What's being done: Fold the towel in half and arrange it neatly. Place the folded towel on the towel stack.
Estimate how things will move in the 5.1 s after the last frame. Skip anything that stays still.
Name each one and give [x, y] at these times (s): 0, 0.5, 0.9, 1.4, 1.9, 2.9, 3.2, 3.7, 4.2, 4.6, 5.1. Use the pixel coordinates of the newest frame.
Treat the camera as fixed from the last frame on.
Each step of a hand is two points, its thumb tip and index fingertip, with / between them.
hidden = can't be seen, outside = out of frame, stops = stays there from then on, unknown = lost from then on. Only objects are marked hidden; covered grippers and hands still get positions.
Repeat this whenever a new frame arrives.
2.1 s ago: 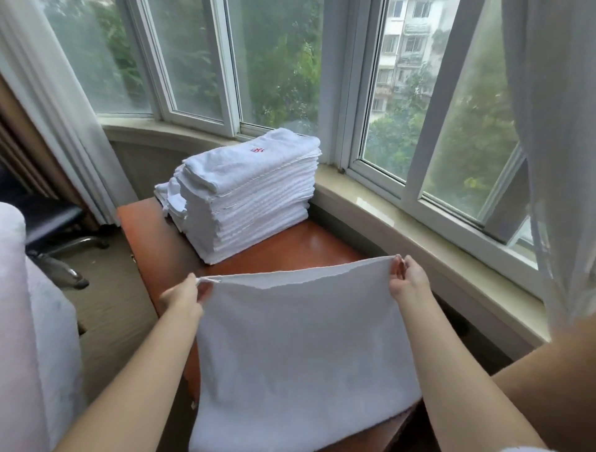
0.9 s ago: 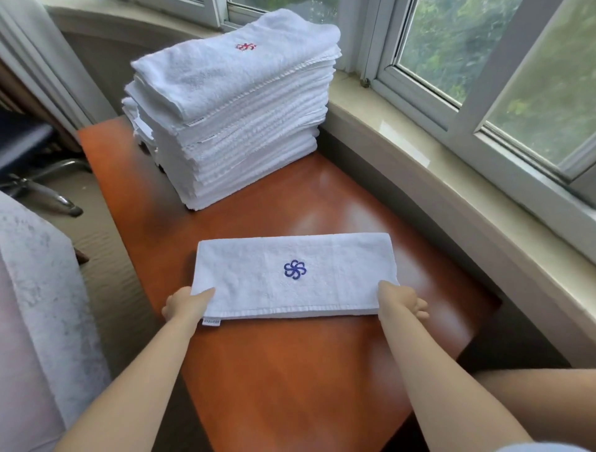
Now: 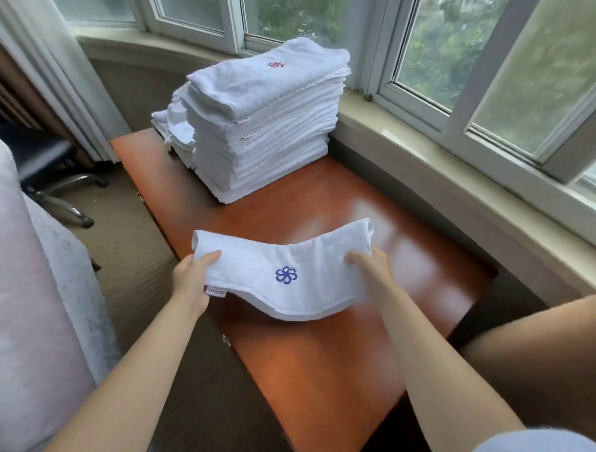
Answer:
white towel with blue flower: [287, 278] [154, 325] [125, 246] [108, 145] [148, 82] [234, 110] [232, 119] [227, 111] stops
white towel with red flower: [179, 121] [179, 121] [179, 121] [179, 121] [179, 121] [179, 121] [179, 121] [188, 109] [148, 48] [169, 115] [156, 107]
left hand: [221, 256]/[217, 251] [87, 268]/[80, 268] [83, 193]/[74, 196] [94, 96]/[104, 98] [163, 44]/[168, 47] [260, 87]/[275, 75] [257, 99]/[273, 88] [207, 107]/[228, 103] [162, 44]/[176, 43] [191, 110]/[201, 112] [192, 97]/[189, 110]
right hand: [349, 259]/[347, 253] [236, 265]/[228, 264] [161, 195]/[165, 201] [125, 113]/[134, 121] [163, 65]/[162, 68] [203, 130]/[209, 139] [194, 140]/[197, 147] [190, 128]/[201, 117] [154, 66]/[179, 73] [160, 106]/[177, 115] [149, 96]/[162, 104]

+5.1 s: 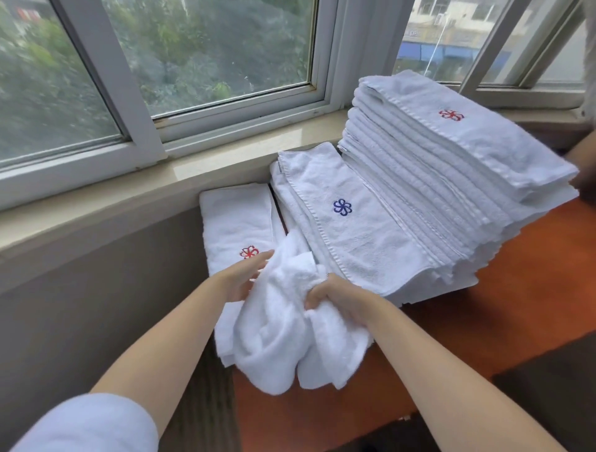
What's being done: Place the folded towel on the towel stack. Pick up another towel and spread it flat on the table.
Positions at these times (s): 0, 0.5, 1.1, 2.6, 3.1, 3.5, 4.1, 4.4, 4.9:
white towel with red flower: [293, 317] [363, 343] [537, 368] outside outside outside outside outside outside
left hand: [276, 252]/[281, 273] [309, 305]/[315, 306] [460, 333]/[468, 338] [588, 184]/[561, 186] outside [587, 138]/[545, 130] [591, 198]/[582, 200] outside outside
right hand: [305, 311]/[297, 303] [387, 308]/[351, 294] [536, 331]/[510, 324] outside outside outside outside outside outside

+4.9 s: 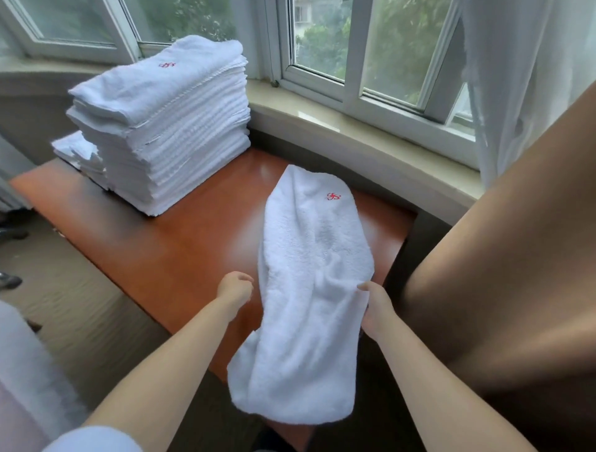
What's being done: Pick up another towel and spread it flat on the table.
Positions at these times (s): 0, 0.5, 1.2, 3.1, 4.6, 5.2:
white towel with red flower: [307, 294] [311, 281] [302, 337] [271, 274] stops
left hand: [244, 290]/[253, 288] [303, 221]/[316, 245] [309, 302]/[303, 316] [196, 325]/[184, 329] [200, 220]/[198, 224] [177, 225]/[180, 233]
right hand: [352, 292]/[349, 291] [348, 276]/[345, 281] [358, 266]/[348, 273] [357, 281]/[368, 283] [319, 200]/[316, 197] [324, 190]/[323, 198]

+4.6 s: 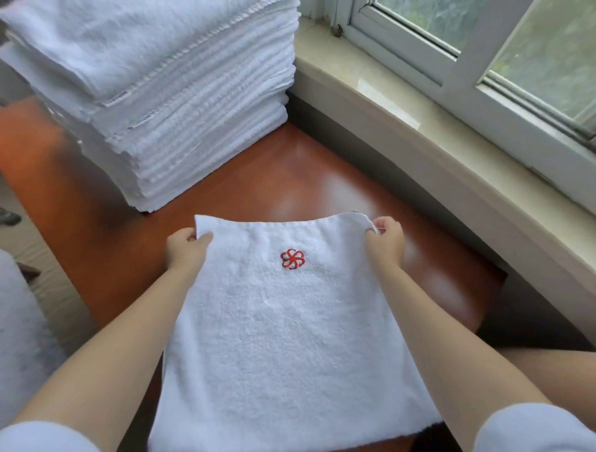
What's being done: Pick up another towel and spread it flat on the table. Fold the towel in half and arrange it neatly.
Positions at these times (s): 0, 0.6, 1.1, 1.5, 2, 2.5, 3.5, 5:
white towel with red flower: [293, 331] [295, 336] [295, 337] [278, 286] [261, 223] [290, 302] [289, 305] [3, 362]
left hand: [207, 235]/[204, 243] [173, 244]/[177, 260] [195, 246]/[184, 254] [146, 181]/[145, 187] unknown
right hand: [374, 233]/[370, 228] [385, 222]/[380, 232] [365, 221]/[365, 234] [402, 199]/[401, 201] outside [540, 104]/[510, 127] [422, 262]/[424, 249] [73, 245]/[104, 244]

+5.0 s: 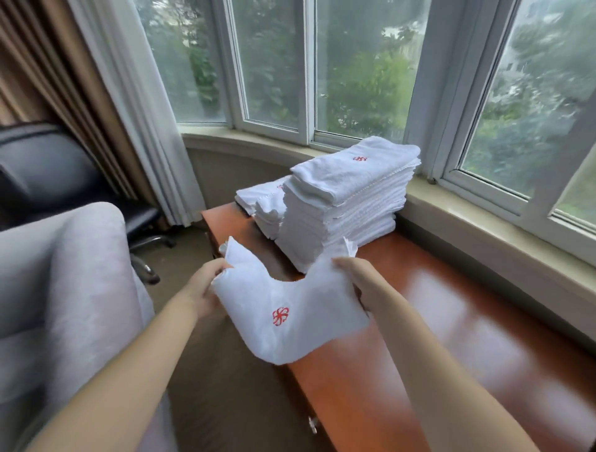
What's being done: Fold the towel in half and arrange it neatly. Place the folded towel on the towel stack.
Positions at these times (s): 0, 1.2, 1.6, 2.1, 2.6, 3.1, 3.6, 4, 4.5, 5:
white towel with red flower: [284, 312] [270, 177] [299, 182] [321, 198] [321, 214] [318, 208] [313, 200] [313, 201] [313, 202] [319, 206]
short stack of folded white towels: [270, 214] [270, 214] [270, 214] [270, 214] [270, 214] [270, 214] [270, 214] [270, 214] [270, 214] [289, 206]
left hand: [234, 274]/[238, 275] [253, 139]/[247, 135] [284, 141]/[291, 140] [333, 134]/[344, 135] [323, 188]/[334, 186] [295, 186]/[300, 187] [284, 186]/[285, 194] [277, 188]/[286, 195] [272, 195]/[282, 189] [273, 196]/[280, 213]
right hand: [332, 258]/[331, 266] [275, 154]/[278, 155] [284, 157]/[287, 157] [289, 183]/[296, 192] [278, 206]/[278, 213] [282, 208]/[278, 216] [277, 198]/[270, 206] [279, 203]/[267, 206] [272, 204]/[287, 207] [279, 204]/[296, 223]

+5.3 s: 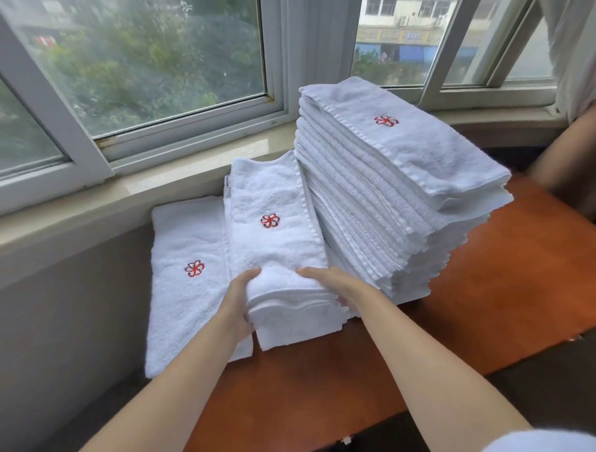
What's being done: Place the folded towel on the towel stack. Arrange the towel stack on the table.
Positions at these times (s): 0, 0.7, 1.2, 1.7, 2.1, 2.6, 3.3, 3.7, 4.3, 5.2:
white towel with red flower: [274, 224] [277, 226] [276, 216] [274, 231] [278, 236] stops
bunch of folded white towels with red flower: [399, 135] [399, 135] [399, 135] [399, 135] [399, 135] [399, 135] [384, 146] [384, 155] [427, 117] [430, 130]
left hand: [264, 275]/[273, 287] [264, 305]/[270, 301] [248, 307]/[257, 301] [257, 268]/[249, 254] [263, 278]/[248, 260] [267, 240]/[276, 234] [354, 106]/[320, 121] [355, 117]/[342, 98] [387, 129]/[418, 120] [397, 97]/[345, 120]
right hand: [303, 272]/[318, 272] [305, 267]/[335, 258] [313, 249]/[336, 242] [297, 273]/[313, 247] [313, 277]/[331, 252] [311, 213]/[308, 209] [404, 127]/[407, 127] [390, 126]/[401, 134] [494, 56]/[439, 85] [466, 135]/[463, 135]

